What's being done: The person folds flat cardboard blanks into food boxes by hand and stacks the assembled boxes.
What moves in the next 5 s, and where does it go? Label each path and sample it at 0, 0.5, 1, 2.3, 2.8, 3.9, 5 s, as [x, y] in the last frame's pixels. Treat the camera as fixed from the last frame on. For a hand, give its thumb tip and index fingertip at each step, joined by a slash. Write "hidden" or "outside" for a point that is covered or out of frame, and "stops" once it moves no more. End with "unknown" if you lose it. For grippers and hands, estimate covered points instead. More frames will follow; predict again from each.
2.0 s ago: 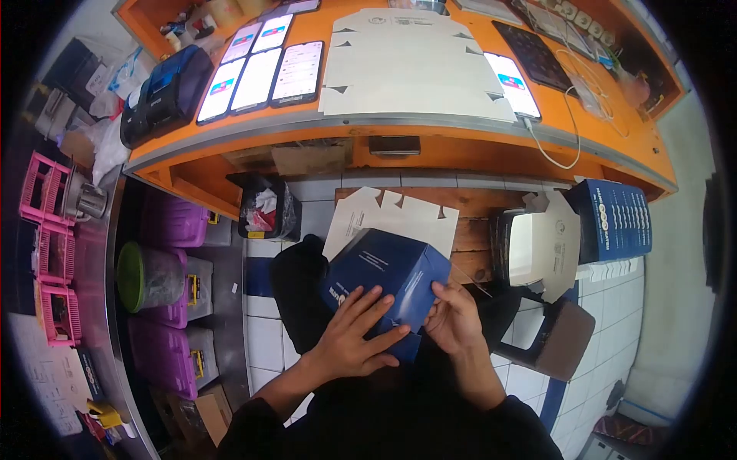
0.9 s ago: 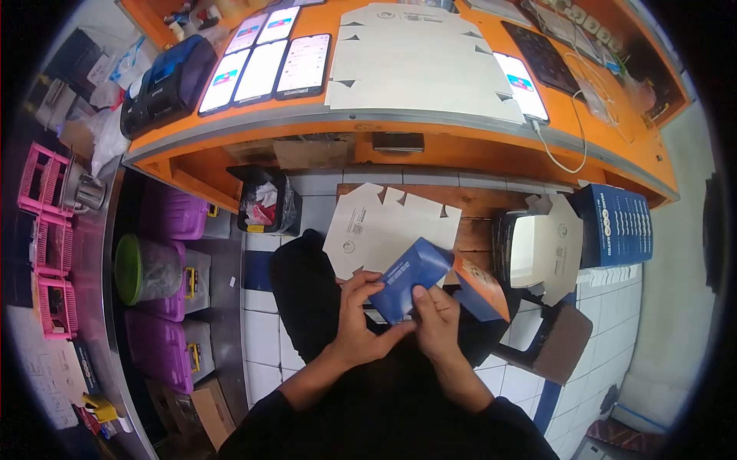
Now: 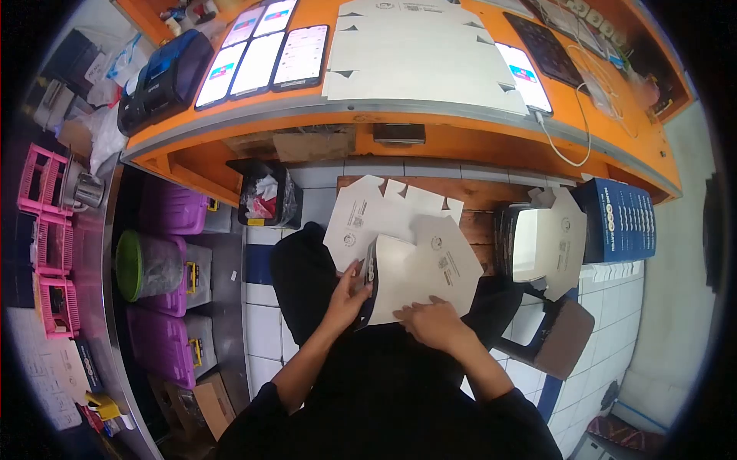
blue and white cardboard food box: [417, 274] [426, 273] [424, 276] [534, 245] [549, 244] stops
blue and white cardboard food box: [389, 219] [389, 219] [389, 219] [389, 219] [389, 219] [389, 219] [392, 239]
left hand: [369, 286]/[364, 265] [378, 309]/[376, 293] [384, 306]/[376, 297] [415, 315]/[414, 293] [423, 327]/[425, 315] [397, 314]/[399, 304] [390, 320]/[386, 314]
right hand: [403, 326]/[400, 312] [407, 305]/[415, 305] [398, 314]/[406, 311] [493, 295]/[490, 283] [540, 291]/[534, 277] [411, 297]/[408, 271] [412, 278]/[416, 275]

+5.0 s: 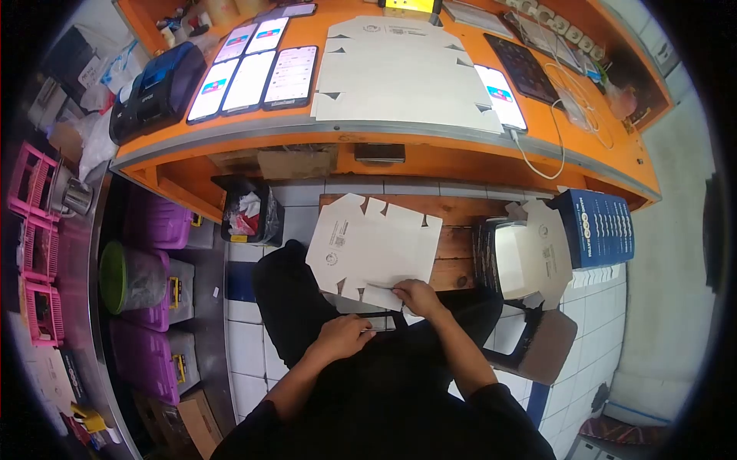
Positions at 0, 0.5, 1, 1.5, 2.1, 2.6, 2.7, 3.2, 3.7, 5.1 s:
blue and white cardboard food box: [375, 251] [369, 255] [364, 260] [363, 263] [393, 251] [405, 270] [418, 278] [425, 287] [424, 286] [409, 279]
left hand: [373, 333]/[370, 327] [355, 289]/[341, 272] [367, 278]/[341, 250] [357, 266]/[348, 248] [371, 293]/[370, 289] [405, 340]/[414, 317] [403, 334]/[412, 312] [395, 306]/[401, 284] [402, 309]/[406, 294] [357, 307]/[366, 300]
right hand: [394, 292]/[397, 290] [391, 288]/[395, 294] [395, 300]/[384, 301] [405, 286]/[397, 290] [392, 303]/[394, 293] [452, 263]/[438, 250] [445, 272]/[431, 263] [422, 291]/[405, 282] [423, 291]/[403, 288] [388, 339]/[383, 315]

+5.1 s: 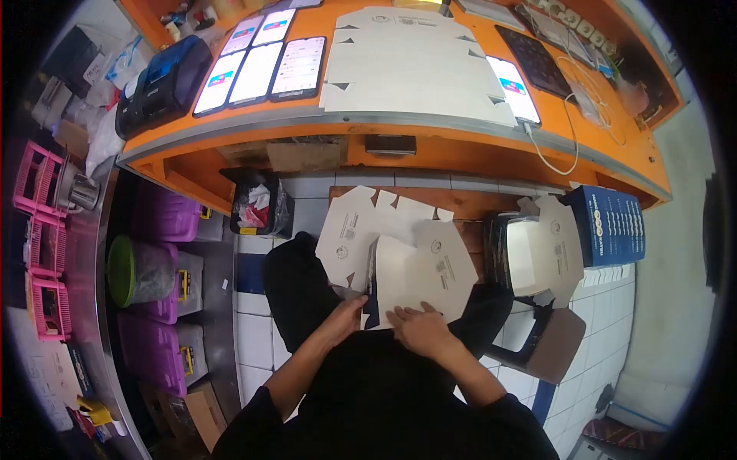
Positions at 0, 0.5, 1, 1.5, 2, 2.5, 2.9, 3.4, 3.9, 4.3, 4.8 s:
blue and white cardboard food box: [419, 274] [414, 269] [414, 273] [408, 265] [417, 252] [445, 265] [562, 251] [545, 254] stops
blue and white cardboard food box: [371, 228] [371, 228] [371, 228] [371, 228] [371, 228] [371, 228] [371, 228] [371, 228] [371, 228] [370, 247] [388, 243]
left hand: [366, 301]/[375, 294] [359, 307]/[366, 297] [368, 292]/[367, 289] [366, 294]/[359, 285] [392, 305]/[386, 300] [409, 321]/[411, 317] [411, 316]/[408, 295] [398, 308]/[399, 297] [382, 315]/[384, 308] [367, 310]/[364, 304] [382, 272]/[385, 263]
right hand: [396, 334]/[392, 310] [401, 315]/[399, 310] [395, 306]/[403, 306] [417, 310]/[419, 304] [416, 311]/[418, 312] [419, 331]/[412, 314] [526, 289]/[523, 282] [489, 292]/[488, 274] [389, 292]/[390, 273] [405, 277]/[406, 275] [409, 289]/[408, 281]

